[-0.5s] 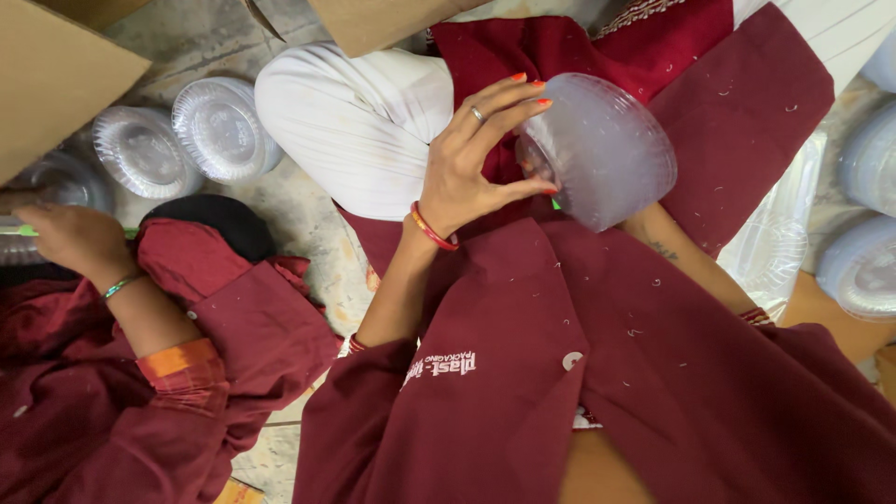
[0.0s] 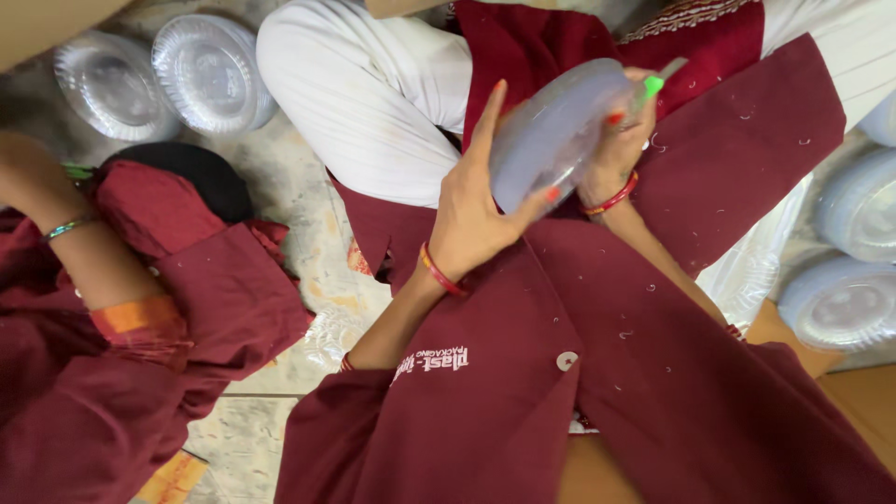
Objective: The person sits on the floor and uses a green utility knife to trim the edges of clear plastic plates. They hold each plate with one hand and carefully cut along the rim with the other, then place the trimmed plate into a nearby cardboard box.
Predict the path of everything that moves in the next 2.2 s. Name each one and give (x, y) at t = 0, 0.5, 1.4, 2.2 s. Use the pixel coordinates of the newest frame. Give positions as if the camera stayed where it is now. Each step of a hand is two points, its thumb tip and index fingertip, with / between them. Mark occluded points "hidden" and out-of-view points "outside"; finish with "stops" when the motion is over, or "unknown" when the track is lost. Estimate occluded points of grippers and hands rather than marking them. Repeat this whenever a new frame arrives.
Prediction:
stack of clear plastic plates: (557, 134) (550, 134) (569, 145) (579, 136)
green utility knife: (650, 90) (721, 80) (614, 181) (678, 161)
left hand: (550, 194)/(505, 89) (518, 159)/(500, 105) (539, 179)/(538, 117) (538, 168)/(547, 106)
right hand: (623, 95)/(619, 76) (797, 54)/(749, 33) (631, 204)/(626, 159) (678, 176)/(680, 159)

